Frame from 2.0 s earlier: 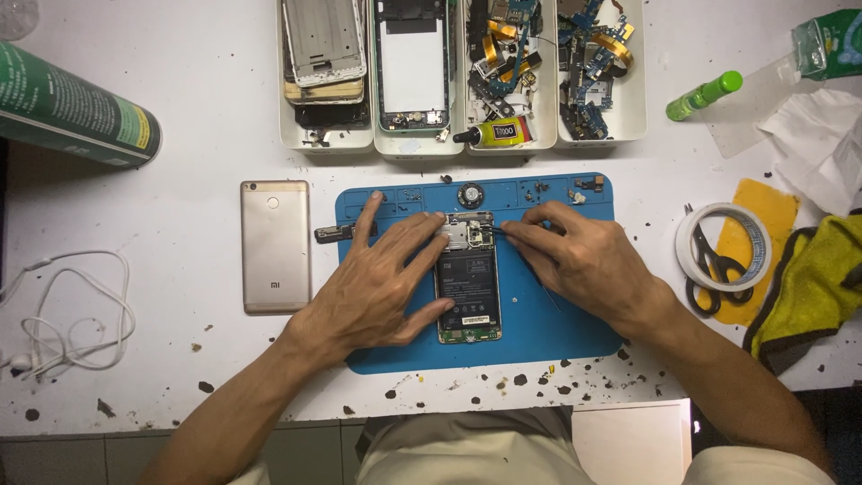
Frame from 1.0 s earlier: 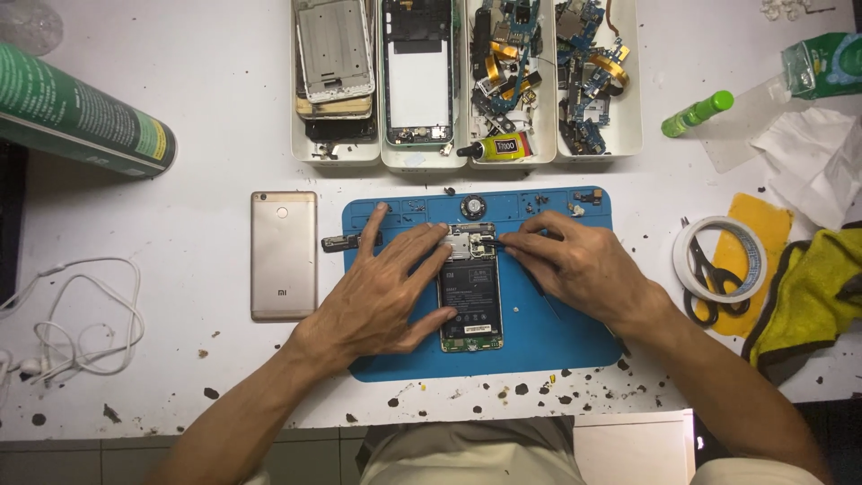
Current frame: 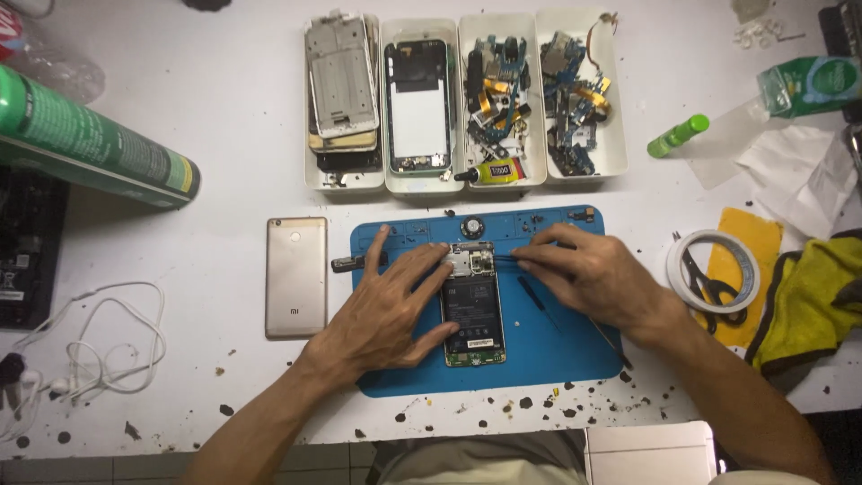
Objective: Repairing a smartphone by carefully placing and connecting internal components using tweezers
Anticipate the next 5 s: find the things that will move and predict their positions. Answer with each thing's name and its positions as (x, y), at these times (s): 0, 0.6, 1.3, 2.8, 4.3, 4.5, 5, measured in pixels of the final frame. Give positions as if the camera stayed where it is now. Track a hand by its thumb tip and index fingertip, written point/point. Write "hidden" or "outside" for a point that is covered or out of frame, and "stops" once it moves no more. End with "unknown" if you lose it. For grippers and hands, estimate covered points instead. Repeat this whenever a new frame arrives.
black tweezers: (532, 259) (527, 253) (536, 260) (525, 255) (594, 287) stops
small white cotton wad: hidden (490, 258) (498, 266) (488, 256) (541, 280) (542, 273) (535, 269)
left hand: (457, 329)/(452, 273) (457, 328)/(451, 272) (458, 327)/(452, 270) (458, 326)/(452, 270) (385, 239)/(381, 220) (395, 249)/(391, 230) (395, 252)/(393, 233)
right hand: (523, 262)/(515, 257) (525, 256)/(520, 254) (529, 259)/(524, 257) (515, 257)/(509, 255) (581, 294)/(579, 280) (578, 292)/(581, 282) (579, 287)/(534, 261)

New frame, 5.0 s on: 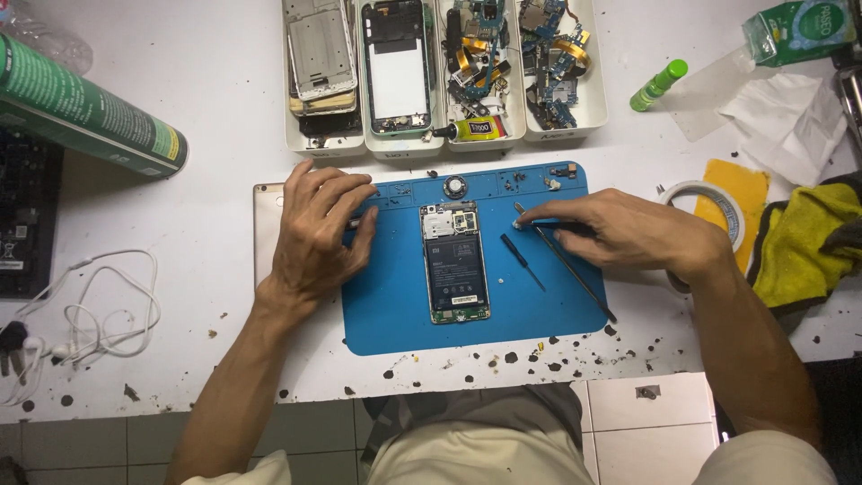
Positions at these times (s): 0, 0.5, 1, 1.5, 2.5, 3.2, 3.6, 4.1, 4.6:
black tweezers: (566, 225) (586, 222) (568, 231) (568, 231) (568, 231) (581, 236) (499, 207) (445, 196) (440, 156)
black phone speaker module: (353, 222) (353, 222) (353, 222) (350, 226) (374, 251) (387, 252) stops
small black screwdriver: (523, 261) (523, 261) (523, 261) (523, 261) (538, 233) (527, 264) (527, 264) (523, 266) (520, 268)
left hand: (376, 209)/(373, 189) (335, 183)/(329, 184) (324, 190)/(320, 177) (346, 237)/(354, 211) (374, 254)/(379, 243) (384, 225)/(385, 220) (439, 250)/(438, 203) (421, 196)/(423, 185) (417, 152)/(413, 143)
right hand: (558, 237)/(516, 217) (580, 222)/(569, 209) (566, 232)/(574, 222) (564, 221)/(567, 211) (541, 247)/(543, 244) (576, 242)/(575, 224) (516, 215)/(526, 194) (496, 245)/(506, 197) (530, 280)/(525, 270)

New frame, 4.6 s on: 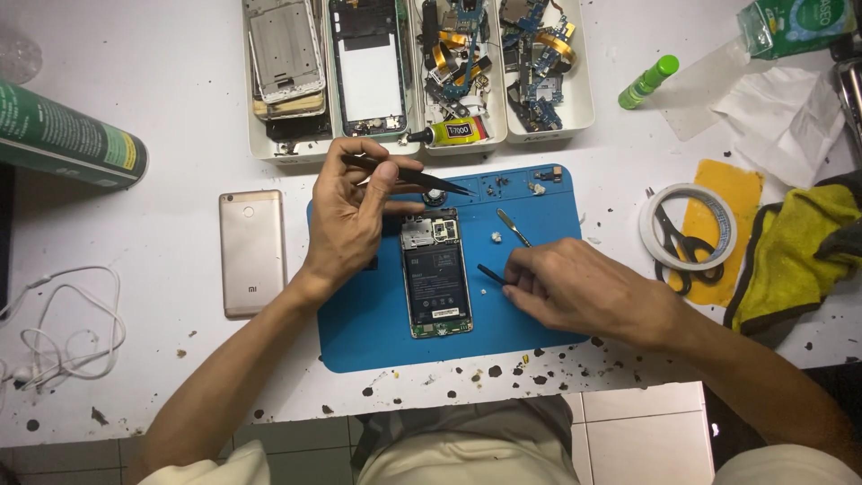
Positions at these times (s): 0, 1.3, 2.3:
black tweezers: (407, 175) (420, 181) (428, 184)
small black screwdriver: (502, 282) (539, 197) (540, 197)
left hand: (389, 164)/(384, 153) (421, 180)/(405, 171) (426, 186)/(414, 176)
right hand: (513, 293)/(509, 282) (526, 202)/(522, 197) (525, 207)/(525, 200)

